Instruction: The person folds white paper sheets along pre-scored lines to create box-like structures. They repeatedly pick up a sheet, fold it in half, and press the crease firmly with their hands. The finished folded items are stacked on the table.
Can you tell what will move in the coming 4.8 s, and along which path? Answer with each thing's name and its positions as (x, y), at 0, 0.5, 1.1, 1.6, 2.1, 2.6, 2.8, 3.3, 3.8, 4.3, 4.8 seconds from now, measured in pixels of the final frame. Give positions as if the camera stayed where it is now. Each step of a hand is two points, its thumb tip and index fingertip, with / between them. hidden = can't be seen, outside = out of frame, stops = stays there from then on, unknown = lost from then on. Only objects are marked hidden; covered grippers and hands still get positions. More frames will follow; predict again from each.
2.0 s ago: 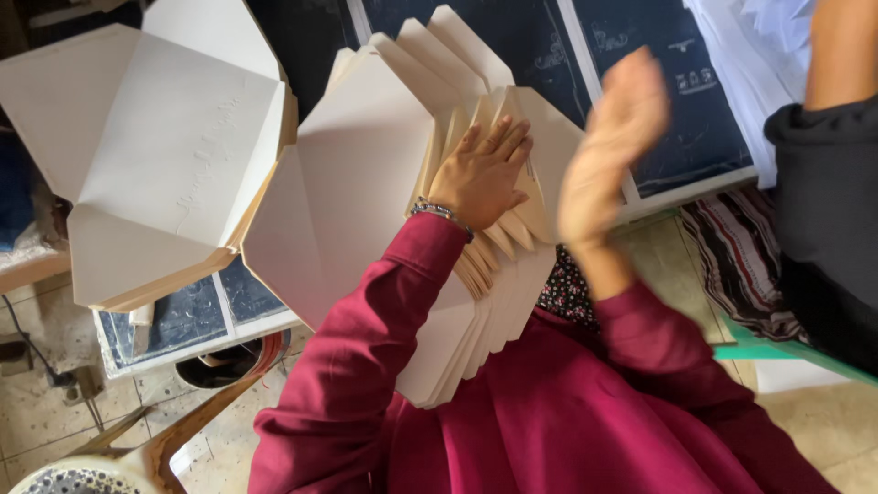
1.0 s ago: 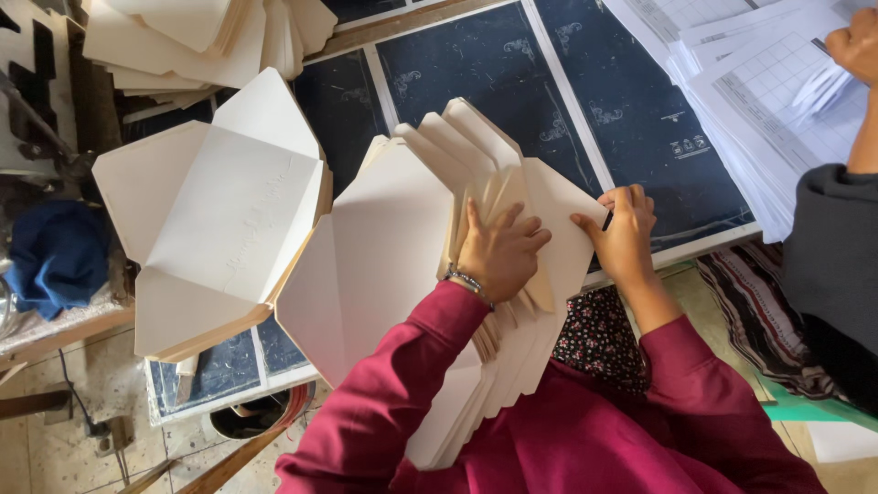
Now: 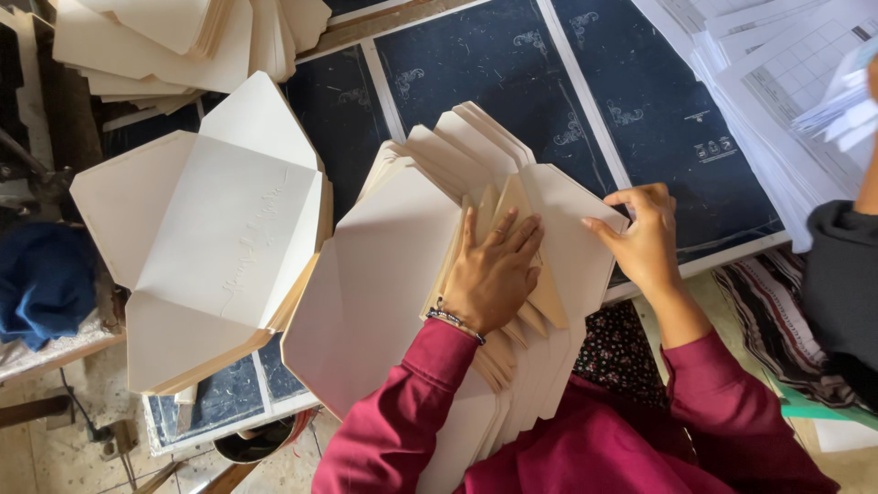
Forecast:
left hand: (536, 282)/(543, 238) (538, 282)/(543, 239) (539, 279)/(543, 242) (527, 247)/(524, 203) (561, 267)/(553, 248) (537, 283)/(543, 246) (538, 282)/(545, 244) (524, 257)/(541, 202) (559, 265)/(571, 245) (545, 280)/(545, 244) (507, 251)/(485, 174)
right hand: (587, 233)/(612, 210) (583, 232)/(605, 210) (631, 192)/(561, 178) (534, 244)/(516, 205) (582, 241)/(618, 217) (606, 196)/(594, 197) (572, 216)/(557, 182) (542, 219)/(540, 190) (577, 243)/(618, 212) (595, 201)/(592, 202) (510, 246)/(514, 201)

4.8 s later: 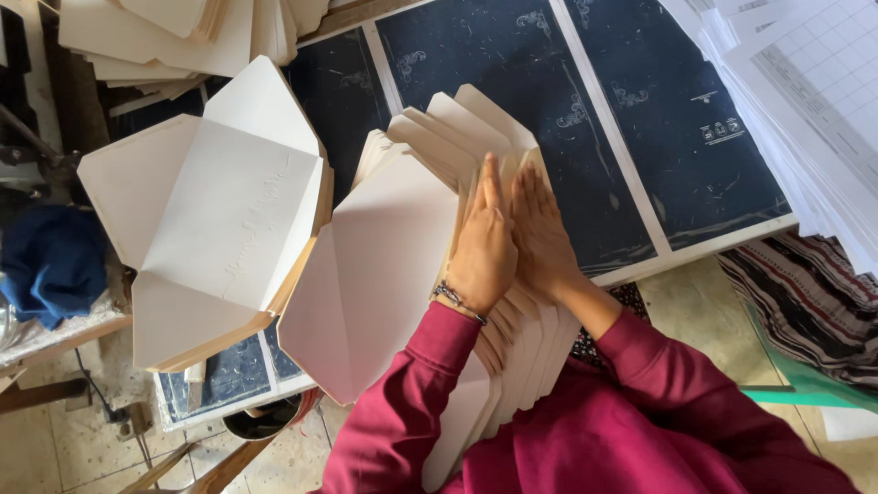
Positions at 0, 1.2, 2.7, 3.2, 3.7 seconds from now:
stack of creased white envelope blanks: (428, 274) (527, 215) (190, 207) (209, 241) (187, 235)
left hand: (508, 233)/(486, 155) (440, 230)/(401, 220) outside (107, 358)/(116, 341) (125, 189)/(91, 164)
right hand: (512, 229)/(516, 185) (638, 227)/(648, 205) (279, 256)/(283, 234) (275, 292)/(298, 296) (530, 258)/(528, 254)

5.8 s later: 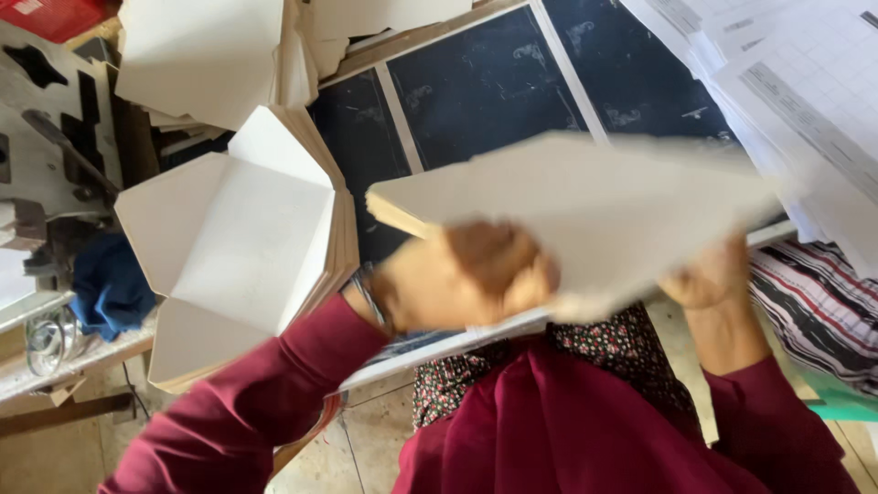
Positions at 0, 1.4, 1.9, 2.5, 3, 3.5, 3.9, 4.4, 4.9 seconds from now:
stack of embossed white envelope blanks: (576, 220) (535, 239) (533, 253) (548, 243) (546, 233) (537, 266) stops
left hand: (544, 275)/(537, 271) (401, 282)/(374, 247) (430, 283)/(418, 264) (446, 291)/(432, 274) (375, 288)/(352, 261) (432, 323)/(414, 312) (436, 326)/(396, 309) (576, 268)/(568, 226) (605, 279)/(602, 229)
right hand: (737, 204)/(639, 192) (623, 278)/(656, 283) (625, 275)/(639, 261) (623, 281)/(636, 251) (620, 280)/(627, 249) (641, 224)/(648, 200) (641, 243)/(668, 202) (637, 241)/(669, 202) (644, 236)/(679, 197)

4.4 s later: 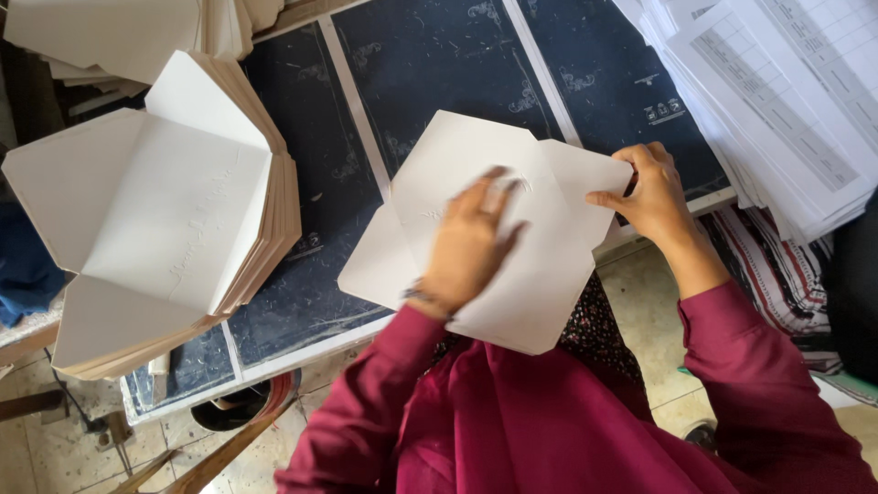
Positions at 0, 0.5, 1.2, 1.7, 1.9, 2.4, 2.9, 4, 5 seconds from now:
stack of embossed white envelope blanks: (487, 231) (488, 226) (474, 225) (479, 229) (483, 227) (468, 236) (464, 237) (452, 241) (448, 246)
left hand: (527, 232)/(519, 188) (556, 245)/(554, 194) (534, 227)/(537, 188) (526, 223)/(549, 190) (560, 222)/(571, 204) (536, 236)/(556, 199) (512, 206)/(532, 165) (527, 220)/(542, 179) (538, 234)/(547, 207)
right hand: (588, 208)/(619, 168) (596, 203)/(629, 163) (534, 194)/(535, 148) (558, 185)/(567, 151) (597, 198)/(622, 166) (603, 147)/(573, 141) (520, 196)/(524, 160) (566, 181)/(545, 146) (590, 190)/(622, 169)

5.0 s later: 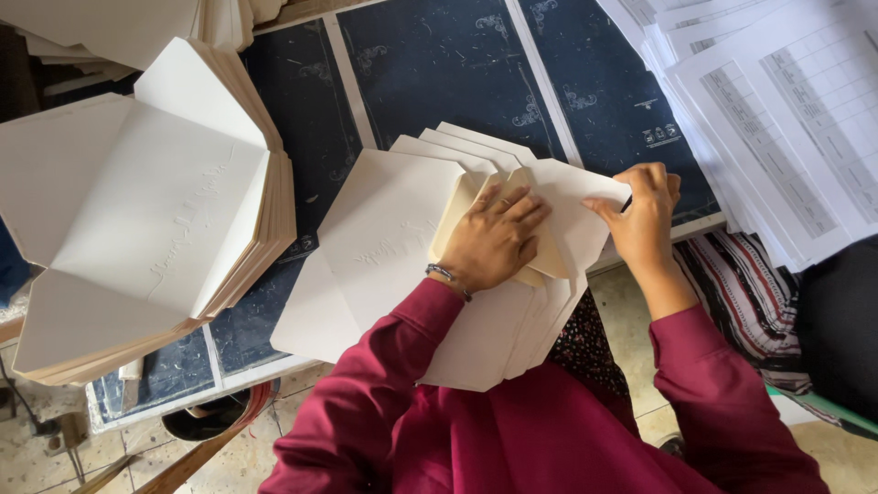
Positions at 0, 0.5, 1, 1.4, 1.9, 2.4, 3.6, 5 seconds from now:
stack of embossed white envelope blanks: (446, 258) (440, 261) (442, 261) (431, 262) (426, 264) (430, 264) (417, 267) (408, 278)
left hand: (537, 251)/(548, 225) (529, 239)/(544, 202) (553, 238)/(566, 222) (537, 251)/(546, 224) (522, 222)/(528, 178) (550, 233)/(565, 219) (495, 213)/(515, 177) (529, 234)/(532, 194)
right hand: (588, 210)/(621, 192) (574, 209)/(550, 171) (580, 216)/(615, 182) (583, 210)/(624, 188) (543, 220)/(536, 175) (586, 216)/(617, 189) (505, 236)/(517, 193) (564, 206)/(548, 172)

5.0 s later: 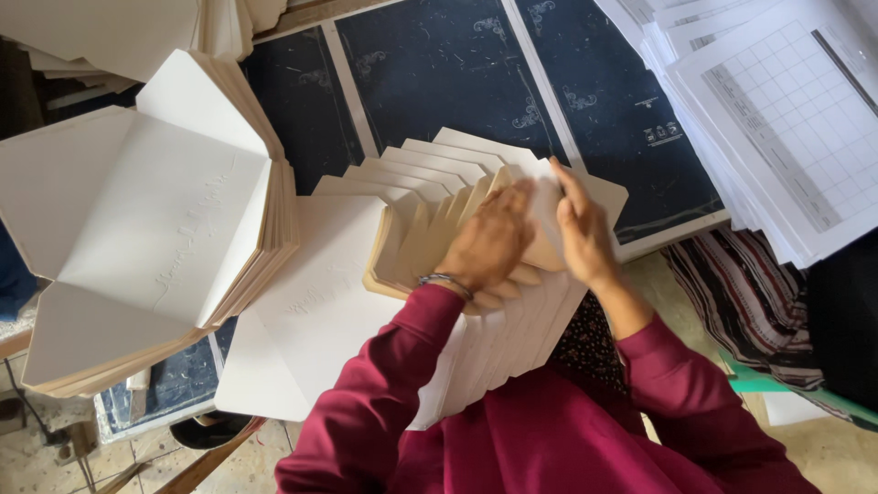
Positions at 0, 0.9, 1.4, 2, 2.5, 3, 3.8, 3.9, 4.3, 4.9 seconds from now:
left hand: (531, 235)/(533, 195) (556, 251)/(559, 239) (544, 260)/(555, 223) (536, 232)/(552, 194) (569, 250)/(568, 235) (555, 259)/(556, 221) (571, 247)/(570, 229) (578, 254)/(572, 230) (555, 259)/(554, 221) (516, 208)/(520, 177)
right hand: (565, 207)/(549, 172) (588, 215)/(626, 194) (614, 165)/(579, 161) (555, 191)/(554, 182) (588, 216)/(622, 192) (605, 178)/(579, 168) (585, 219)/(619, 189) (586, 217)/(622, 189) (594, 200)/(620, 184) (517, 252)/(521, 191)

